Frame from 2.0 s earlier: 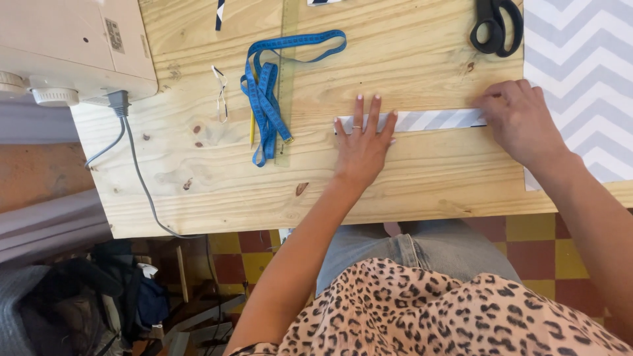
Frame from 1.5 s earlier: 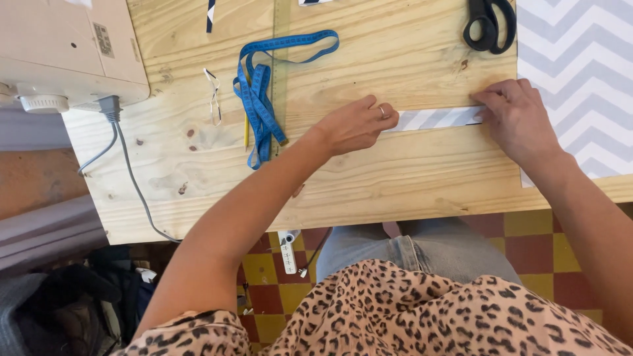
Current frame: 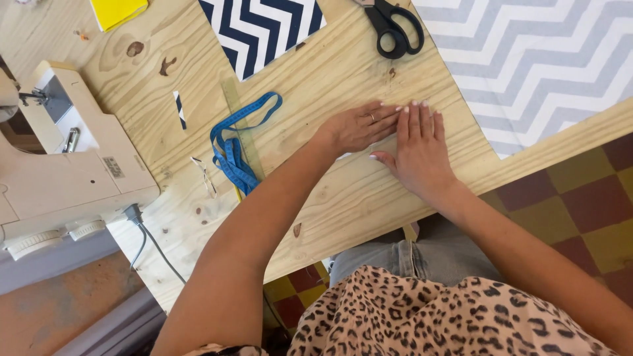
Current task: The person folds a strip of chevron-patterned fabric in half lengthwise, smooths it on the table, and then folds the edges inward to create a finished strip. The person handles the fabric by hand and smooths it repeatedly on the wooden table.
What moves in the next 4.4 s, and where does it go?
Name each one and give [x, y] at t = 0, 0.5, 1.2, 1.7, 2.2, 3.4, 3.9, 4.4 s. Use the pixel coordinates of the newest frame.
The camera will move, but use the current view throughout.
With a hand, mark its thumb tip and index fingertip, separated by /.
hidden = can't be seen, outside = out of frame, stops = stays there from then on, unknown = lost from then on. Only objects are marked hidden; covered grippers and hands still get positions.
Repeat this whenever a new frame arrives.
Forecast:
narrow chevron fabric strip: [389, 137] [387, 134] [387, 133] [364, 139] [369, 140] [340, 140] [330, 165] [286, 204]
left hand: [379, 135]/[400, 126] [361, 134]/[401, 128] [364, 134]/[402, 128] [362, 145]/[400, 130] [381, 185]/[371, 142] [288, 169]/[282, 170] [259, 180]/[249, 173] [281, 236]/[272, 177]
right hand: [371, 155]/[405, 111] [448, 127]/[443, 102] [443, 123]/[432, 110] [422, 140]/[412, 111] [421, 145]/[416, 112] [412, 126]/[416, 124] [406, 144]/[404, 132] [325, 185]/[326, 169]

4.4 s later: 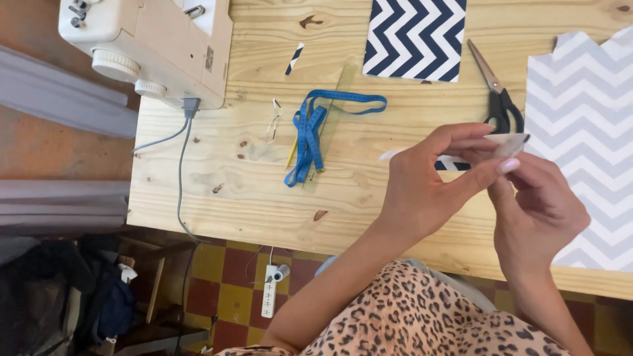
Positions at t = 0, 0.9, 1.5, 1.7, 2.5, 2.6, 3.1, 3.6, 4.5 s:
narrow chevron fabric strip: [463, 160] [500, 176] [508, 175] [514, 171] [522, 163] [527, 172] [528, 176] [546, 173] [543, 179]
left hand: [508, 167]/[489, 131] [513, 184]/[522, 141] [504, 174]/[494, 127] [512, 160]/[505, 123] [537, 176]/[528, 126] [526, 166]/[508, 126] [554, 190]/[552, 141] [537, 185]/[547, 166] [529, 174]/[511, 175]
right hand: [497, 167]/[502, 157] [524, 179]/[535, 171] [545, 168]/[551, 165] [549, 161]/[571, 160] [552, 169]/[569, 159] [553, 168]/[571, 158] [578, 172]/[592, 167] [573, 178]/[583, 169] [574, 175]/[620, 189]

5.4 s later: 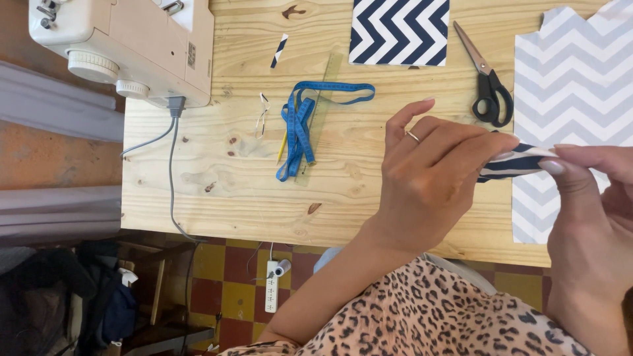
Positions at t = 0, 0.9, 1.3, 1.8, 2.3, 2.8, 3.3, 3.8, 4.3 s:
narrow chevron fabric strip: [514, 162] [512, 206] [520, 232] [520, 228] [531, 191] [538, 165] [509, 184] [509, 176] [526, 156]
left hand: [484, 130]/[509, 142] [521, 172]/[521, 181] [543, 216]/[542, 210] [542, 210]/[527, 185] [552, 203]/[554, 178] [527, 175]/[537, 147] [527, 162]/[538, 143] [516, 153]/[519, 119] [508, 171]/[520, 171]
right hand: [552, 148]/[563, 152] [572, 196]/[563, 181] [563, 213]/[556, 194] [554, 208]/[529, 184] [557, 177]/[550, 172] [551, 159]/[581, 134] [555, 153]/[562, 145] [558, 148]/[562, 142] [600, 124]/[598, 127]

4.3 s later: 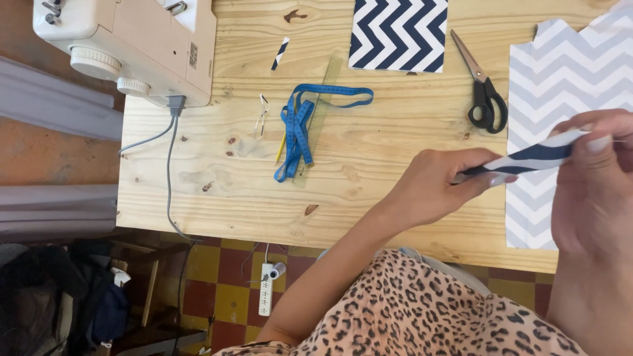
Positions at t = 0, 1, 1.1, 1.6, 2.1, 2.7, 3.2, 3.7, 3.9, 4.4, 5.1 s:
narrow chevron fabric strip: [519, 161] [513, 176] [523, 178] [575, 190] [565, 196] [564, 203] [562, 203] [580, 184] [580, 163] [603, 172] [566, 169]
left hand: [502, 175]/[514, 176] [411, 212]/[417, 206] [417, 208]/[420, 203] [462, 255]/[462, 258] [454, 252]/[455, 255] [453, 255]/[455, 260] [449, 254]/[454, 260] [513, 297]/[512, 238] [581, 187]/[592, 174] [599, 169]/[616, 154] [605, 161]/[617, 136]
right hand: [590, 131]/[588, 134] outside outside outside outside outside outside outside [609, 148]/outside outside [624, 162]/[615, 153]

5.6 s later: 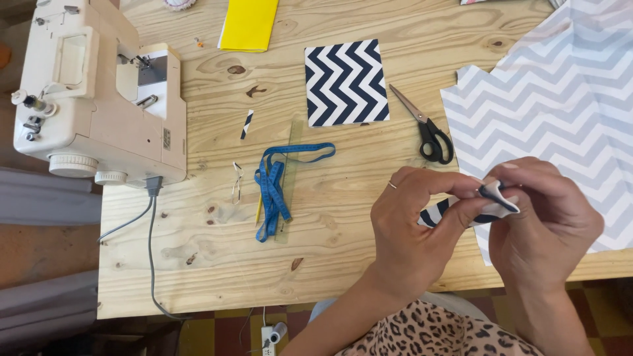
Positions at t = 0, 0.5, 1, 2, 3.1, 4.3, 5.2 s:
narrow chevron fabric strip: [470, 205] [488, 195] [485, 195] [457, 193] [395, 232] [397, 225] [392, 235]
left hand: [484, 197]/[473, 183] [482, 208]/[458, 166] [448, 188]/[474, 174] [440, 179]/[454, 170] [336, 243]/[336, 239] [343, 223]/[338, 229] [325, 244]/[326, 232]
right hand: [502, 182]/[507, 173] [541, 188]/[559, 162] [523, 189]/[516, 173] [444, 209]/[449, 193] [444, 242]/[441, 236] [447, 221]/[450, 221] [442, 234]/[443, 234]

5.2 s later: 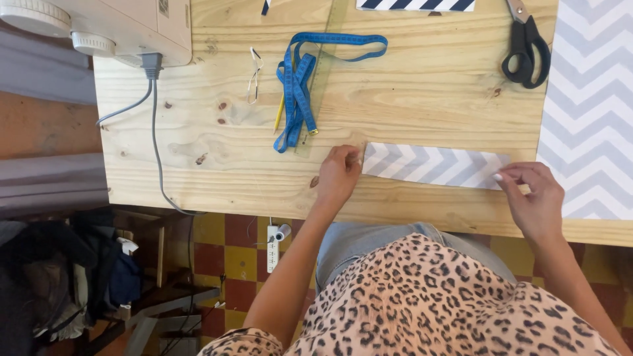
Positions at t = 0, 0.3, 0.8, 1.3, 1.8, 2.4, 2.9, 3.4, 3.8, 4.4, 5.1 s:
left hand: [353, 164]/[356, 152] [373, 157]/[367, 158] [376, 150]/[371, 160] [373, 164]/[374, 157] [373, 180]/[366, 158] [369, 199]/[361, 171] [369, 200]/[359, 175] [368, 193]/[359, 173] [367, 191]/[357, 176] [366, 185]/[361, 180] [362, 166]/[363, 166]
right hand: [498, 175]/[498, 175] [447, 177]/[446, 175] [457, 177]/[453, 174] [402, 170]/[375, 153] [411, 173]/[381, 161] [414, 170]/[378, 160] [419, 179]/[380, 171] [377, 151]/[377, 136] [374, 149]/[373, 139] [377, 146]/[377, 130] [378, 144]/[378, 128]

